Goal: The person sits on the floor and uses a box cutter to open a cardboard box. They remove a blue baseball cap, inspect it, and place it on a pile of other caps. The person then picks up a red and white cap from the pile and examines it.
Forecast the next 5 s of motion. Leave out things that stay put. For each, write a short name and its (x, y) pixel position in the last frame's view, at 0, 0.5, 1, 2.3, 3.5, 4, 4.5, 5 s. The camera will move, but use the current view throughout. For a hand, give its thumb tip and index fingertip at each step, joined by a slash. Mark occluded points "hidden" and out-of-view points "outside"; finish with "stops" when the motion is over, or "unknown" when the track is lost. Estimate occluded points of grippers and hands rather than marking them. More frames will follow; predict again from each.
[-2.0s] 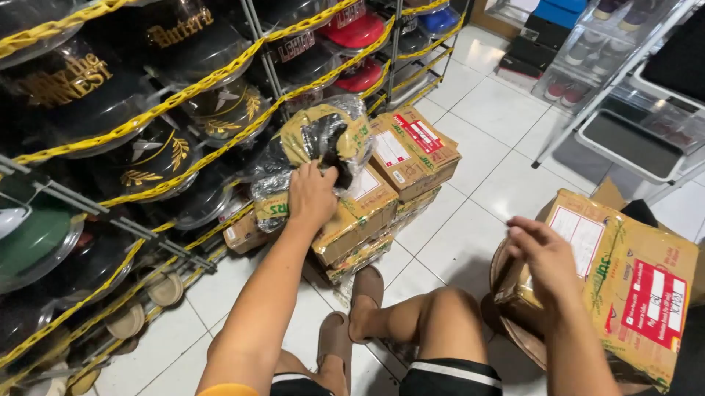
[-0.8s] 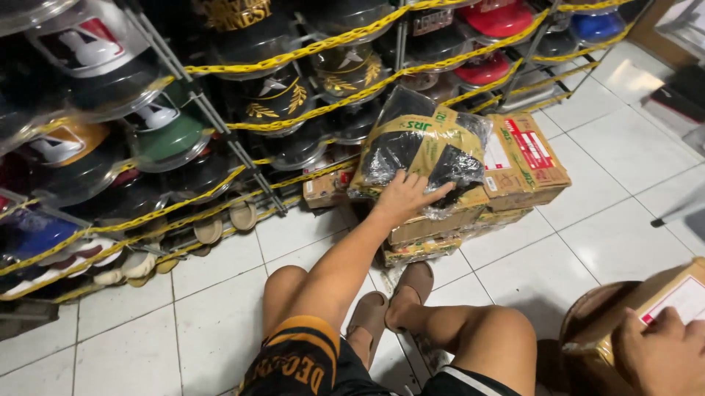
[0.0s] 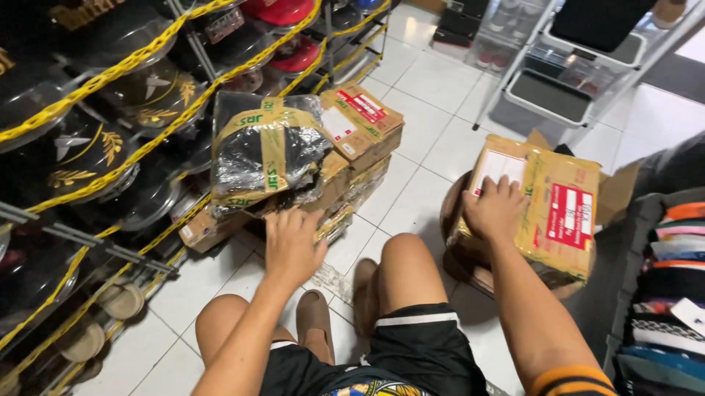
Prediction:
taped cardboard box with red and white labels: (531, 211) (534, 211) (542, 207) (543, 201) (542, 212) (551, 187) (541, 192) (523, 193)
left hand: (321, 244)/(321, 215) (418, 282)/(422, 263) (501, 261)/(494, 224) (507, 234)/(494, 221) (566, 185)/(548, 144) (568, 173)/(543, 138) (566, 164)/(535, 137) (523, 161)/(473, 147)
right hand: (465, 193)/(487, 179) (500, 196)/(512, 185) (530, 214)/(563, 207) (528, 219)/(562, 208) (533, 262)/(549, 234) (579, 180)/(577, 182) (519, 272)/(536, 252) (542, 246)/(557, 223)

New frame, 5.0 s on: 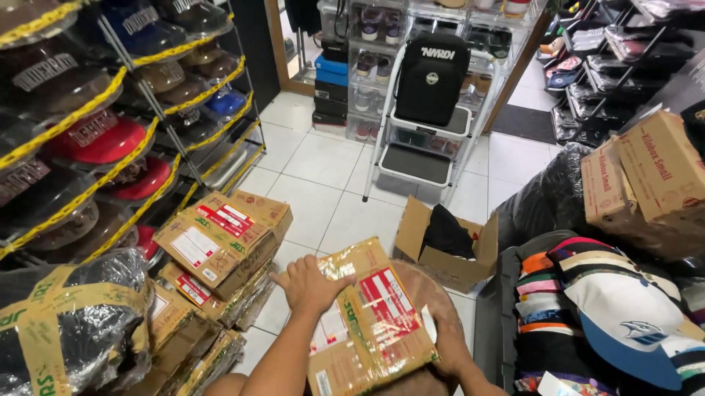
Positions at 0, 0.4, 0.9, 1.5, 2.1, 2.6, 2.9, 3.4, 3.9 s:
taped cardboard box with red and white labels: (358, 319) (359, 313) (363, 316) (364, 298) (360, 300) stops
light grey box cutter: (428, 323) (436, 320) (456, 307) (441, 271) (432, 266) (432, 267) (434, 268) (433, 291) (433, 270)
left hand: (358, 277)/(314, 266) (354, 278)/(309, 269) (330, 279)/(291, 282) (416, 352)/(394, 289) (408, 360)/(391, 295) (409, 362)/(390, 296) (409, 362)/(391, 297) (408, 343)/(390, 296) (406, 343)/(391, 296)
right hand: (416, 342)/(428, 310) (419, 328)/(442, 293) (455, 318)/(454, 317) (443, 282)/(448, 271) (432, 273)/(434, 258) (433, 276)/(433, 260) (435, 279)/(434, 261) (435, 302)/(431, 284) (437, 280)/(434, 263)

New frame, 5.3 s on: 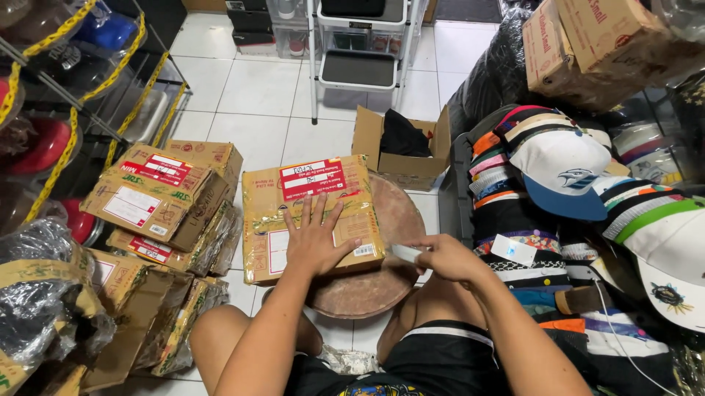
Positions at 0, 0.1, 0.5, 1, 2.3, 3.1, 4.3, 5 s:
taped cardboard box with red and white labels: (312, 218) (312, 217) (310, 218) (311, 224) (309, 237) (308, 238) (317, 238) (322, 258)
light grey box cutter: (407, 254) (414, 248) (408, 226) (403, 239) (372, 229) (371, 230) (389, 214) (389, 209)
left hand: (362, 240)/(341, 204) (363, 237)/(341, 202) (365, 233)/(379, 218) (360, 252)/(372, 236) (351, 255)/(328, 209) (350, 257)/(327, 207) (332, 239)/(354, 184) (361, 241)/(345, 187)
right hand: (415, 257)/(405, 246) (428, 252)/(416, 239) (408, 232)/(404, 232) (398, 239)/(398, 233) (389, 236)/(376, 228) (385, 235)/(395, 235) (372, 241)/(385, 190) (374, 220)/(382, 215)

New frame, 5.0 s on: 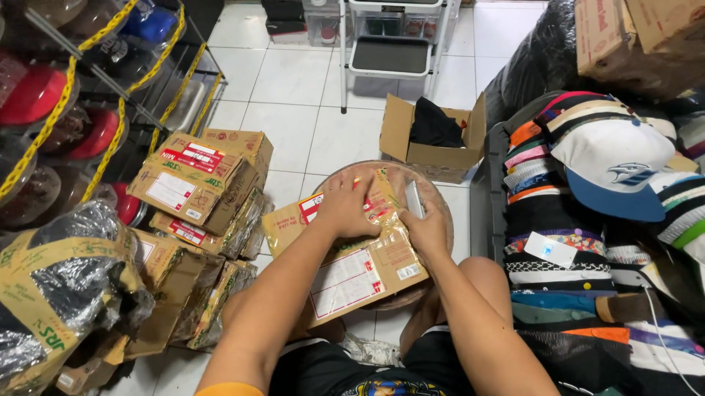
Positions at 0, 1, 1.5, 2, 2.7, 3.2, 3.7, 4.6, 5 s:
taped cardboard box with red and white labels: (344, 247) (344, 251) (342, 251) (343, 251) (341, 248) (339, 248) (329, 262) (336, 260) (343, 236)
light grey box cutter: (414, 200) (400, 191) (408, 208) (406, 199) (417, 228) (441, 215) (415, 208) (413, 201) (407, 182)
left hand: (383, 232)/(369, 177) (382, 239)/(358, 180) (383, 239)/(357, 179) (385, 238)/(360, 178) (381, 236)/(364, 172) (377, 226)/(390, 200) (367, 224)/(370, 190) (373, 218)/(365, 187) (354, 174)/(339, 154)
right hand: (398, 211)/(407, 206) (406, 191)/(402, 183) (417, 211)/(411, 203) (411, 200)/(405, 190) (427, 227)/(415, 219) (449, 223)/(441, 212) (404, 226)/(427, 202) (404, 214)/(422, 195) (400, 196)/(408, 174)

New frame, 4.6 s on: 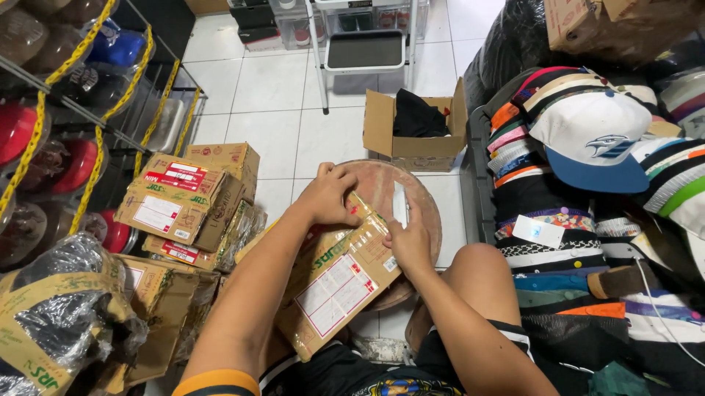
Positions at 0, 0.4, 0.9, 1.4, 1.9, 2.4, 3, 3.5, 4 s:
taped cardboard box with red and white labels: (328, 273) (332, 248) (372, 249) (375, 251) (373, 252) (372, 252) (379, 249) (364, 250) (342, 246)
light grey box cutter: (400, 205) (390, 187) (360, 196) (361, 200) (364, 205) (372, 225) (406, 300) (431, 250) (399, 229)
left hand: (361, 226)/(350, 195) (337, 183)/(320, 164) (335, 194)/(320, 192) (330, 196)/(321, 198) (329, 195)/(321, 198) (329, 196)/(321, 199) (330, 193)/(320, 190) (356, 349)/(388, 281) (354, 327)/(364, 295)
right hand: (391, 220)/(408, 197) (385, 202)/(391, 178) (364, 203)/(362, 187) (366, 207)/(366, 191) (370, 210)/(366, 195) (379, 235)/(374, 222) (416, 305)/(404, 290) (441, 265)/(439, 241) (402, 241)/(404, 217)

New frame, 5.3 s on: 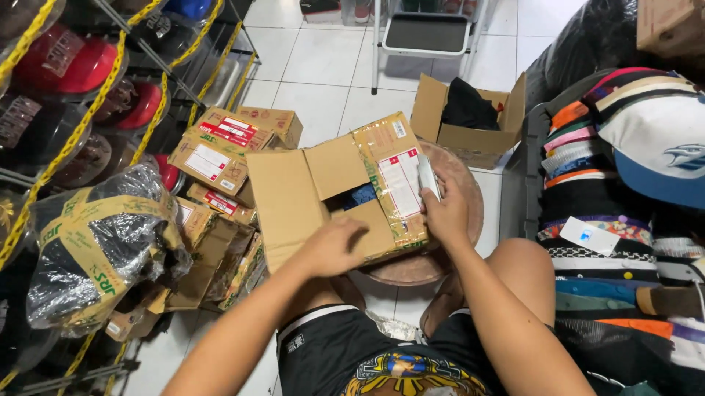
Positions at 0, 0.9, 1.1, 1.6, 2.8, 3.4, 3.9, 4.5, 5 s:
taped cardboard box with red and white labels: (355, 198) (370, 193) (368, 193) (358, 197) (376, 188) (360, 184) (382, 176) (380, 165) (379, 180)
light grey box cutter: (427, 178) (416, 244) (414, 242) (451, 228) (448, 203) (423, 226) (428, 230) (420, 239) (438, 221)
left hand: (363, 256)/(369, 227) (401, 196)/(396, 203) (402, 199)/(398, 204) (411, 209)/(399, 205) (414, 286)/(414, 215) (406, 206)/(391, 215) (421, 207)/(405, 216) (413, 187)/(397, 200) (377, 284)/(358, 278)
right hand: (427, 191)/(436, 170) (421, 260)/(421, 243) (416, 257)/(420, 241) (455, 242)/(458, 229) (438, 212)/(445, 200) (429, 233)/(421, 226) (432, 237)/(424, 230) (423, 245)/(414, 244) (443, 224)/(436, 219)

